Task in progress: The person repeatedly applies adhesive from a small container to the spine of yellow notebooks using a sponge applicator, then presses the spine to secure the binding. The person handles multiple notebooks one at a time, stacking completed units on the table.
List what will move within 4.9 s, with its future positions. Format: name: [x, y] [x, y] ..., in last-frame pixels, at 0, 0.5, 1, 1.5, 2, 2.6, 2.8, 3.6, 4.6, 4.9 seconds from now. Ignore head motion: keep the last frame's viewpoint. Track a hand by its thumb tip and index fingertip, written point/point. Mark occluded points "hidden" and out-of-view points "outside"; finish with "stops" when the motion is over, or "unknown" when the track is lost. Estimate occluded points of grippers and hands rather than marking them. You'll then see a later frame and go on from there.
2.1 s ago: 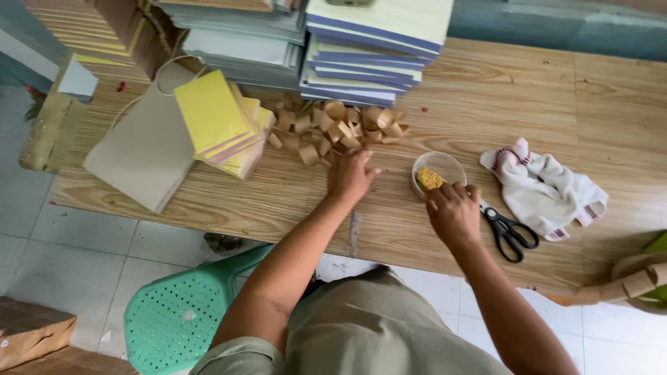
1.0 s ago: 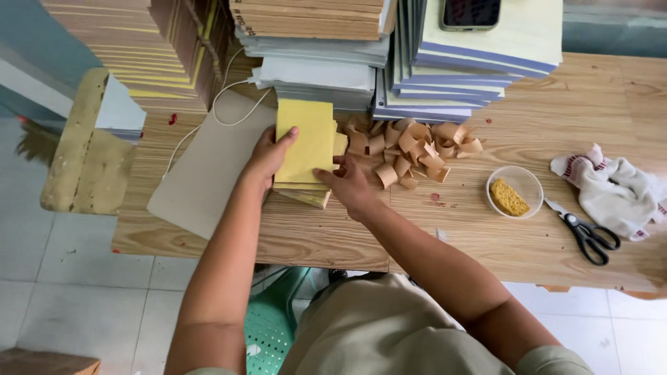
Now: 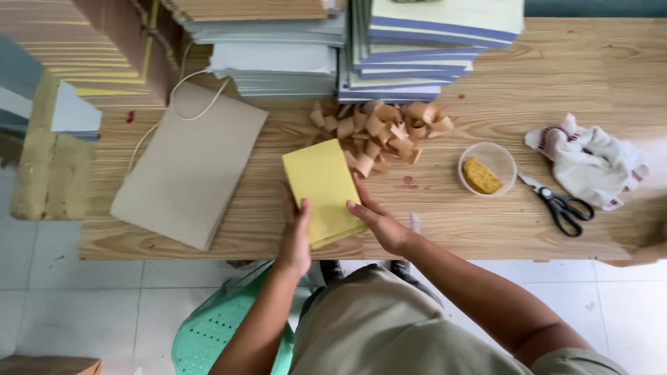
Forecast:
clear plastic container with sponge: [487, 170] [487, 170] [487, 170] [481, 174] [446, 182] [447, 188] stops
brown paper tape strip: hidden [425, 165] [490, 175] [475, 182] [452, 197] [488, 200] [482, 174] [460, 205] [344, 243] [339, 238]
left hand: [305, 194]/[281, 179] [444, 202]/[447, 170] [488, 169]/[477, 162] [477, 175]/[477, 148] [456, 218]/[455, 180] [482, 203]/[476, 197] [481, 185]/[479, 178] [457, 217]/[457, 193] [322, 246]/[310, 242] [317, 240]/[306, 237]
right hand: [349, 199]/[356, 170] [429, 174]/[431, 172] [506, 186]/[507, 176] [487, 194]/[484, 188] [458, 202]/[453, 194] [500, 203]/[502, 205] [480, 191]/[496, 173] [467, 211]/[467, 201] [368, 231]/[370, 218] [364, 227]/[367, 213]

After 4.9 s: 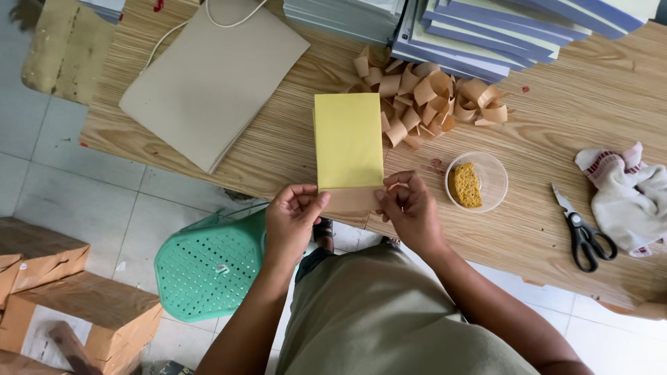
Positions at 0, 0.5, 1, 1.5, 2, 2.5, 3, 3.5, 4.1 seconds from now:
yellow notebook: [348, 141] [348, 141] [348, 141] [348, 141] [349, 144] [351, 154] [361, 208] [356, 180] [355, 179]
brown paper tape strip: [351, 199] [350, 199] [349, 198] [349, 196] [351, 201] [358, 214] [362, 191] [346, 129] [346, 131]
left hand: [327, 194]/[317, 188] [327, 193]/[315, 187] [325, 194]/[315, 188] [353, 189]/[314, 176] [312, 198]/[317, 183] [334, 200]/[350, 193] [345, 200]/[363, 184] [341, 140]/[336, 127] [344, 144]/[320, 135]
right hand: [380, 195]/[388, 182] [379, 192]/[386, 180] [376, 194]/[384, 181] [362, 192]/[386, 176] [382, 188]/[387, 179] [372, 205]/[371, 182] [394, 202]/[393, 186] [355, 139]/[356, 126] [360, 139]/[370, 122]

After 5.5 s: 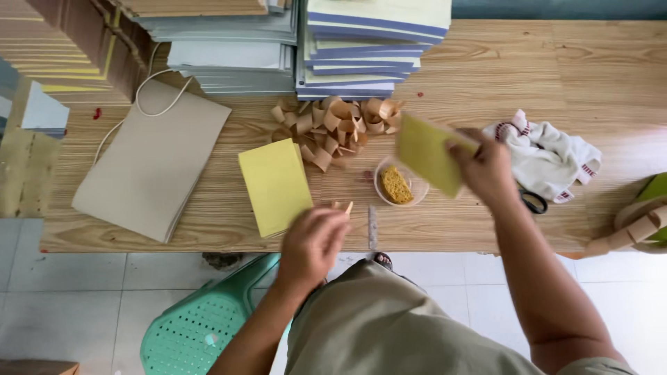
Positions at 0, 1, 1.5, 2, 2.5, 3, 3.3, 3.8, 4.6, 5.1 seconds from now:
yellow notebook: [432, 153] [442, 76] stops
brown paper tape strip: [343, 208] [399, 179] [402, 186] [424, 187] [394, 178] [408, 199] [401, 200] [307, 239] [292, 230] [293, 230]
left hand: [350, 228]/[352, 219] [405, 174]/[405, 165] [400, 204]/[405, 176] [423, 189]/[415, 186] [392, 191]/[381, 166] [398, 202]/[410, 187] [403, 211]/[393, 167] [279, 244]/[277, 247] [264, 231]/[257, 230] [263, 229]/[256, 229]
right hand: [448, 151]/[452, 134] [415, 188]/[412, 171] [407, 190]/[410, 181] [431, 188]/[437, 186] [405, 195]/[410, 182] [413, 207]/[416, 196] [425, 209]/[424, 197] [327, 233]/[330, 219] [312, 217]/[318, 203] [309, 216]/[314, 203]

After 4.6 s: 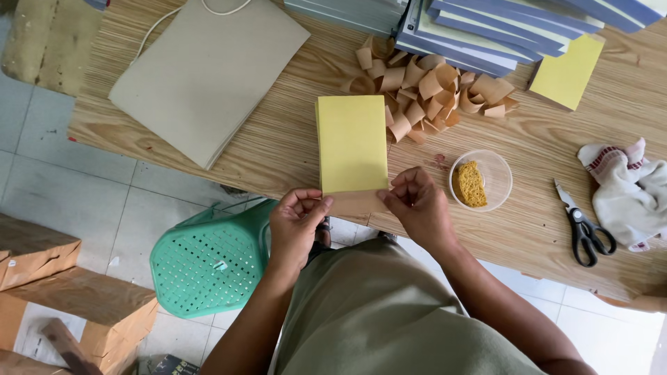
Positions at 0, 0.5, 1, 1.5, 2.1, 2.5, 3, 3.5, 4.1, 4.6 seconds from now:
yellow notebook: [352, 144] [352, 144] [352, 144] [356, 160] [368, 192] [360, 183] [363, 189] [367, 184] [377, 188] [429, 184]
brown paper tape strip: [355, 202] [356, 200] [356, 200] [365, 220] [365, 160] [351, 139] [356, 141] [370, 140] [386, 141] [416, 171]
left hand: [334, 199]/[323, 193] [333, 196]/[322, 193] [327, 189]/[318, 183] [327, 223]/[337, 205] [361, 162]/[361, 147] [344, 144]/[338, 132] [355, 156]/[349, 130] [358, 170]/[328, 124] [372, 152]/[376, 123] [396, 153]/[410, 134]
right hand: [385, 196]/[397, 183] [381, 193]/[390, 180] [380, 185]/[391, 178] [403, 218]/[412, 193] [388, 158]/[381, 144] [363, 135]/[362, 128] [351, 162]/[351, 127] [353, 240]/[362, 184] [381, 224]/[359, 205] [445, 208]/[429, 194]

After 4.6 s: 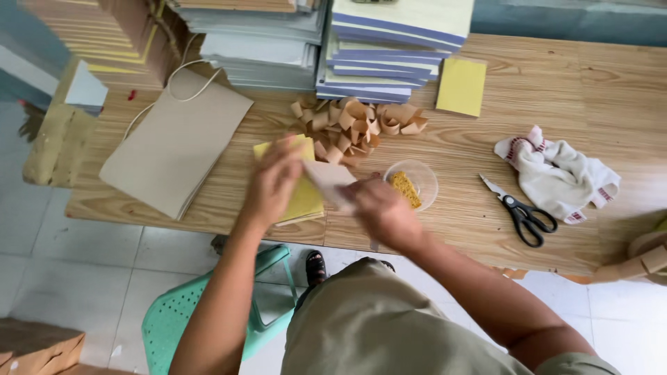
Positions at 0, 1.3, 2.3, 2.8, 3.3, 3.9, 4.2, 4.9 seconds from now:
yellow notebook: [333, 183] [475, 94] stops
brown paper tape strip: [310, 171] [478, 66] stops
brown paper tape strip: hidden [422, 170] [410, 193] [421, 208] [419, 184] [412, 203] [425, 213] [308, 230]
left hand: [299, 164]/[308, 148] [418, 166]/[416, 163] [410, 208]/[415, 179] [414, 211]/[417, 204] [420, 182]/[413, 186] [409, 210]/[411, 183] [413, 207]/[419, 201] [290, 234]/[278, 231]
right hand: [357, 203]/[343, 194] [412, 182]/[418, 169] [415, 195]/[417, 189] [430, 215]/[432, 203] [427, 195]/[435, 181] [418, 205]/[421, 196] [435, 221]/[438, 207] [329, 219]/[338, 200]

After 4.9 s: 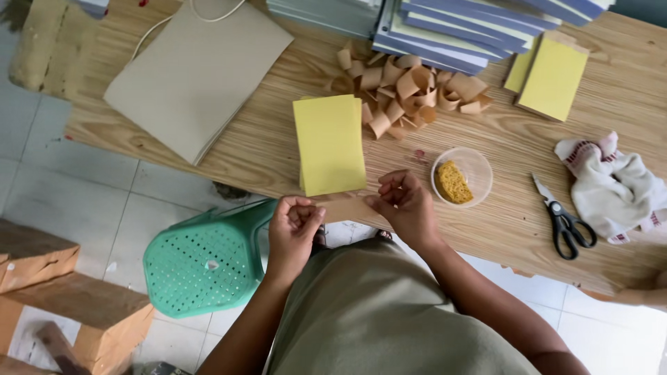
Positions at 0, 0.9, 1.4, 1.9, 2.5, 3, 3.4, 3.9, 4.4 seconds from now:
yellow notebook: [329, 145] [329, 145] [329, 145] [329, 145] [329, 145] [329, 145] [329, 142] [330, 156] [336, 184]
brown paper tape strip: [345, 208] [333, 195] [333, 195] [333, 193] [331, 194] [331, 193] [334, 195] [339, 207] [325, 135]
left hand: [325, 210]/[312, 204] [311, 193]/[302, 189] [310, 192]/[302, 189] [308, 191]/[301, 187] [312, 190]/[303, 185] [333, 186]/[301, 182] [299, 188]/[297, 184] [320, 203]/[328, 201] [317, 141]/[315, 131]
right hand: [370, 200]/[383, 181] [354, 185]/[371, 170] [353, 184]/[369, 171] [353, 185]/[366, 172] [352, 187]/[363, 172] [342, 189]/[361, 172] [362, 185]/[367, 172] [356, 207]/[353, 195] [341, 143]/[335, 128]

